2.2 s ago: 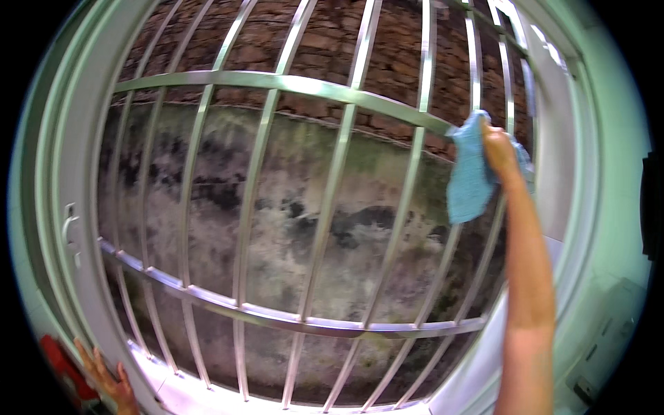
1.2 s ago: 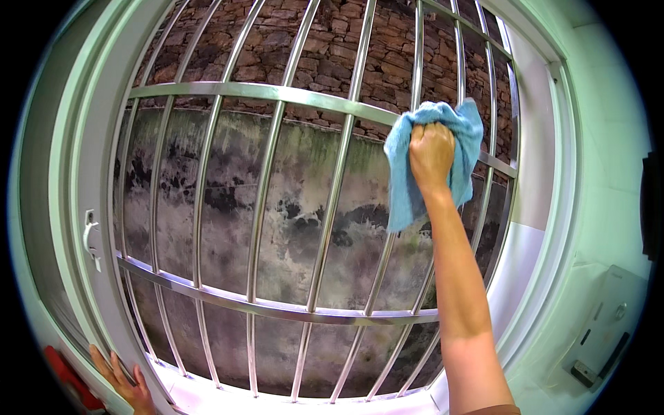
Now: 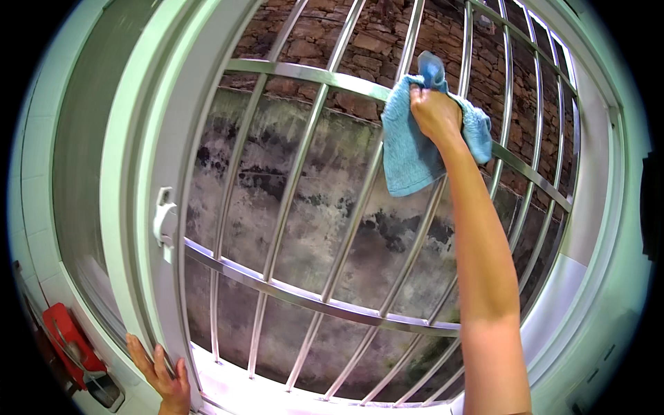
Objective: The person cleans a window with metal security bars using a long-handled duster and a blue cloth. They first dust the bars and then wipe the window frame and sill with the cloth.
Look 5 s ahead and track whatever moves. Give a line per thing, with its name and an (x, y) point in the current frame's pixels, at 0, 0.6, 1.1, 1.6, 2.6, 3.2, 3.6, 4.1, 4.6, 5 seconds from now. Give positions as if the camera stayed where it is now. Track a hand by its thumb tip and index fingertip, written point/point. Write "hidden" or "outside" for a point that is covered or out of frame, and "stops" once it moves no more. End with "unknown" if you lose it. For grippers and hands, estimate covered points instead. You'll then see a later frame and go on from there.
blue cloth: (425, 127) (367, 99) (353, 98) (329, 80) (252, 131) (227, 213) (225, 244) (329, 142) (285, 199) (265, 261)
left hand: (170, 360)/(155, 344) (180, 361)/(161, 346) (181, 360)/(161, 347) (184, 362)/(165, 349) (182, 357)/(163, 344) (181, 358)/(161, 346) (181, 356)/(162, 342) (182, 356)/(163, 343) (177, 357)/(160, 344) (176, 354)/(158, 341)
right hand: (409, 88)/(419, 107) (345, 59)/(353, 69) (344, 50)/(346, 57) (309, 51)/(320, 34) (234, 104)/(256, 79) (227, 196)/(247, 179) (227, 245)/(231, 232) (337, 109)/(344, 103) (284, 163)/(291, 158) (263, 256)/(266, 250)

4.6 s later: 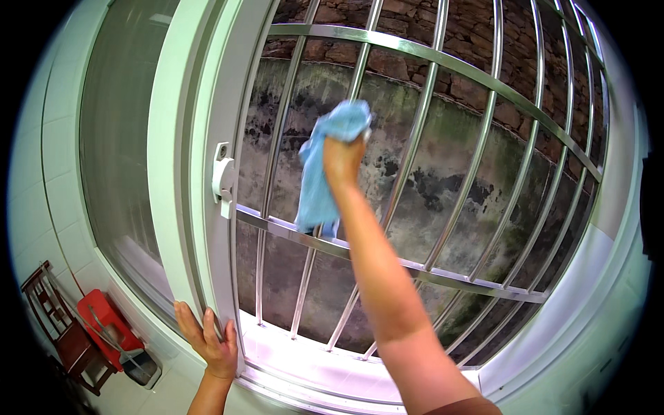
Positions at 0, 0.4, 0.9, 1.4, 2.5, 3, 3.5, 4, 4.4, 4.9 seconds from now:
blue cloth: (330, 156) (311, 218) (435, 111) (389, 200) (481, 200) (476, 134) (437, 216) (493, 258) (514, 148) (462, 269)
left hand: (224, 322)/(207, 310) (222, 319)/(206, 307) (224, 321)/(208, 308) (218, 321)/(203, 309) (217, 319)/(204, 306) (215, 324)/(198, 307) (273, 361)/(261, 346) (381, 217)/(364, 193) (387, 207)/(379, 203) (380, 206)/(373, 204)
right hand: (328, 121)/(333, 116) (309, 213)/(312, 207) (445, 75)/(437, 75) (388, 167)/(389, 165) (507, 144)/(497, 142) (479, 92)/(472, 96) (433, 191)/(434, 190) (485, 232)/(484, 231) (509, 119)/(509, 118) (456, 260)/(462, 254)

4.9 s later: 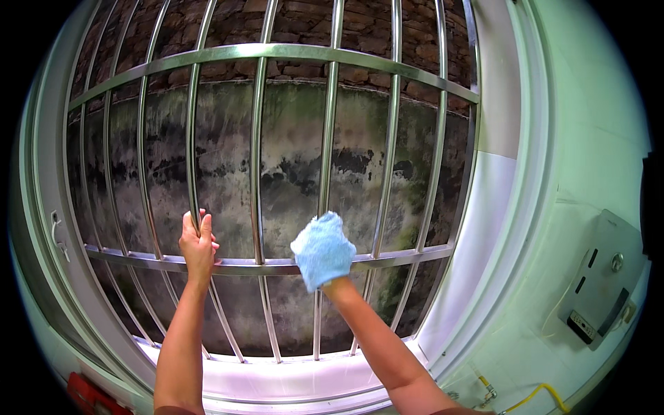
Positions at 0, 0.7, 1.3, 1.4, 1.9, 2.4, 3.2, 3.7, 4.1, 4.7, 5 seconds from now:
blue cloth: (323, 251) (391, 116) (376, 258) (386, 264) (440, 123) (422, 244) (472, 151) (461, 237) (499, 166) (445, 320) (516, 168)
right hand: (312, 244)/(318, 235) (382, 87)/(380, 78) (363, 242)/(375, 228) (371, 243)/(387, 226) (439, 100)/(434, 96) (413, 237)/(415, 228) (464, 133)/(466, 134) (441, 235)/(452, 229) (486, 154)/(491, 153) (438, 306)/(444, 299) (504, 184)/(505, 167)

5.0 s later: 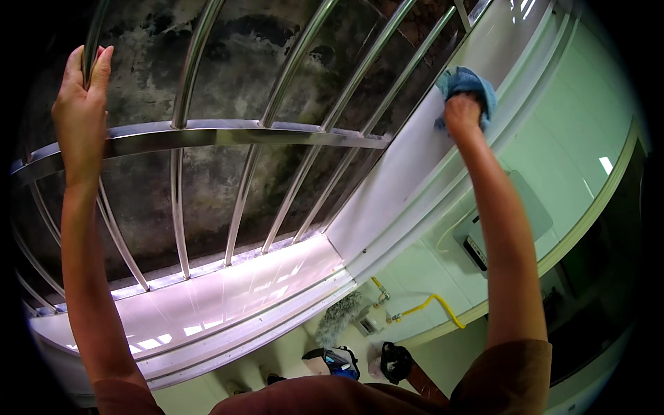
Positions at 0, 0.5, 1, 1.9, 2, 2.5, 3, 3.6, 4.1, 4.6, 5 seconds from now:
blue cloth: (467, 95) (349, 244) (424, 106) (374, 155) (363, 153) (332, 157) (330, 162) (283, 157) (269, 165) (236, 155) (255, 154)
left hand: (108, 51)/(101, 51) (110, 50)/(101, 53) (100, 55)/(97, 59) (83, 64)/(82, 67) (82, 65)/(81, 69) (93, 61)/(92, 69) (97, 58)/(94, 65) (105, 56)/(99, 65) (107, 58)/(99, 67) unknown
right hand: (450, 102)/(456, 90) (342, 237)/(345, 235) (400, 95)/(406, 106) (364, 146)/(366, 141) (356, 143)/(359, 139) (319, 147)/(324, 139) (322, 142)/(326, 131) (268, 143)/(270, 131) (254, 146)/(264, 132) (211, 155)/(219, 140) (224, 153)/(228, 136)

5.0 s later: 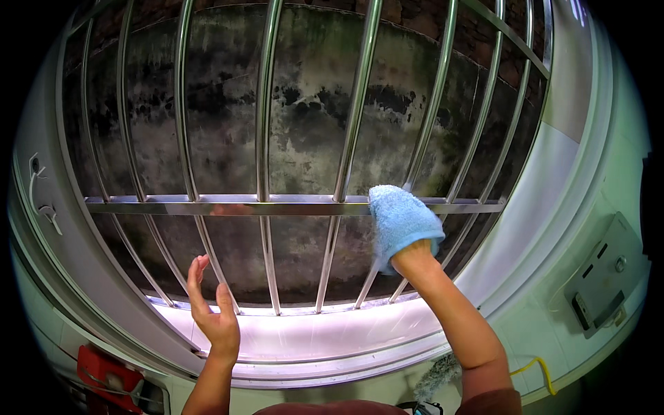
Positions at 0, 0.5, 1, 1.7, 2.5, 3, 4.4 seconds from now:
blue cloth: (403, 224) (356, 240) (297, 231) (272, 222) (211, 224) (220, 313) (236, 324)
left hand: (223, 288)/(198, 259) (220, 312)/(196, 287) (219, 326)/(197, 301) (218, 324)/(198, 298) (203, 343)/(181, 319) (205, 383)/(185, 367) (211, 383)/(197, 365)
right hand: (379, 221)/(382, 208) (327, 237)/(333, 203) (276, 224)/(278, 215) (246, 209)/(246, 207) (194, 228)/(196, 222) (208, 310)/(206, 307) (241, 336)/(237, 334)

